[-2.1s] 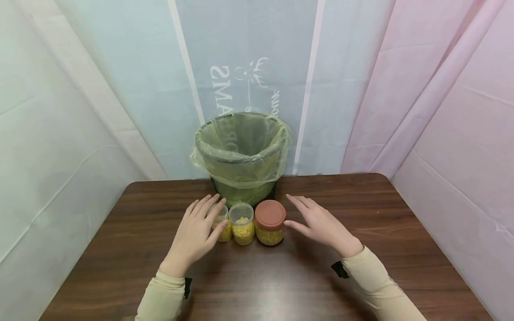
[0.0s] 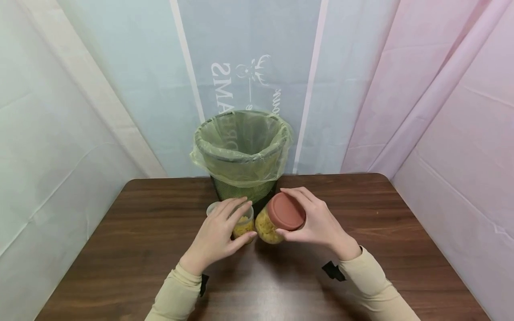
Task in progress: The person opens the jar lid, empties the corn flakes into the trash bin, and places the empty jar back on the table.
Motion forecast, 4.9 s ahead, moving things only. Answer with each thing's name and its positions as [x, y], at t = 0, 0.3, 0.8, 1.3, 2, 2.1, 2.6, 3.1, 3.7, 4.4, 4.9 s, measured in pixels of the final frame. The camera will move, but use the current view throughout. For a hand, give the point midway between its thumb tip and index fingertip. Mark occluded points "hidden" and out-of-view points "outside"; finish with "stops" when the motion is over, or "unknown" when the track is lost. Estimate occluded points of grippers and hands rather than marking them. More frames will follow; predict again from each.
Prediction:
large clear jar: [274, 222] [272, 219] [268, 218] [266, 220] [263, 221] [263, 221] [262, 222] [264, 224] [264, 227] stops
left hand: [257, 220] [261, 221] [265, 221] [267, 225] [264, 224] [264, 224] [263, 223] [266, 226] [269, 231] [268, 236] [268, 236]
right hand: [283, 212] [285, 208] [288, 205] [286, 206] [281, 205] [281, 201] [278, 195] [283, 197] [282, 204] [282, 213] [282, 208]

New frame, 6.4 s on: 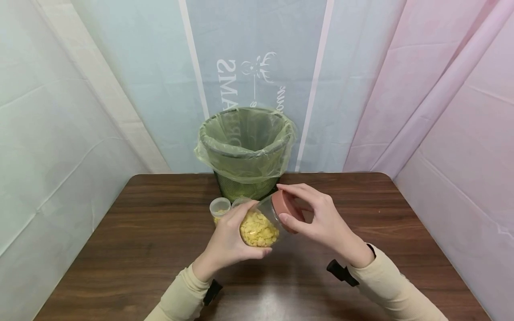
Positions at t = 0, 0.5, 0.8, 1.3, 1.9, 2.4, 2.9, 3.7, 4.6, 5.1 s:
large clear jar: [263, 222] [264, 225] [265, 224] [265, 222] [264, 220] [264, 221] [265, 221] [268, 218] [256, 213] [241, 214]
reddish-brown jar lid: [288, 210] [289, 212] [289, 212] [289, 209] [287, 206] [289, 206] [292, 202] [295, 198] [306, 192] [312, 188]
left hand: [269, 228] [270, 232] [270, 231] [269, 227] [268, 225] [268, 228] [271, 227] [273, 228] [260, 224] [247, 222]
right hand: [284, 202] [285, 208] [285, 206] [288, 190] [286, 197] [286, 201] [288, 198] [292, 191] [304, 188] [311, 183]

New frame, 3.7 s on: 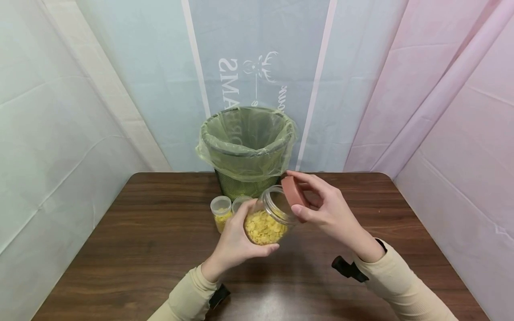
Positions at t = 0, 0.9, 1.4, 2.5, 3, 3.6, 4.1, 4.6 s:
large clear jar: [269, 217] [257, 212] [243, 212] [219, 212] [209, 212] [203, 212] stops
reddish-brown jar lid: [296, 196] [307, 190] [312, 187] [319, 184] [323, 182] stops
left hand: [274, 226] [261, 223] [249, 220] [226, 220] [216, 220] [209, 219] stops
right hand: [293, 190] [305, 186] [312, 182] [320, 180] [324, 179] [328, 180] stops

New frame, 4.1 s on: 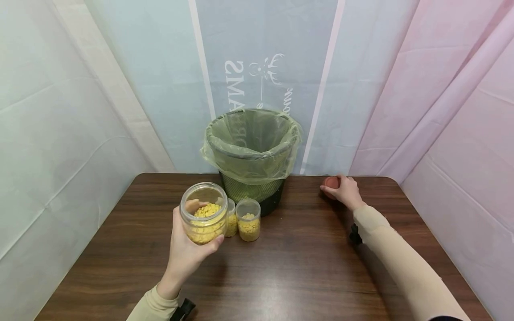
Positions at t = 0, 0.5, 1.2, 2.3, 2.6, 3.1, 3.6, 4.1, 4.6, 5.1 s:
large clear jar: [204, 214] [203, 214] [204, 214] [203, 212] [203, 209] [207, 203] [212, 189] [215, 178] [214, 171] [212, 163]
left hand: [211, 221] [210, 221] [211, 221] [210, 219] [211, 217] [215, 210] [218, 198] [220, 186] [219, 179] [216, 171]
right hand: [335, 183] [335, 183] [335, 185] [334, 183] [335, 174] [331, 166] [324, 160] [312, 151] [298, 141] [295, 138]

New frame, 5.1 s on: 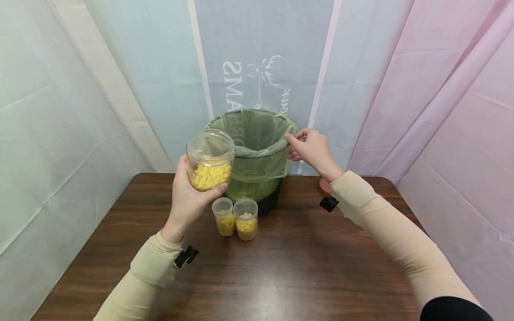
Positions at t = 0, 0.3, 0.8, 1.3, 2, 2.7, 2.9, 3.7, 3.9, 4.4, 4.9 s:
large clear jar: [210, 161] [210, 155] [210, 143] [209, 130] [212, 120] [218, 115] [220, 115] stops
left hand: [214, 170] [214, 163] [211, 151] [209, 138] [207, 124] [214, 115] [215, 113] [214, 113] [214, 113] [216, 112] [221, 111]

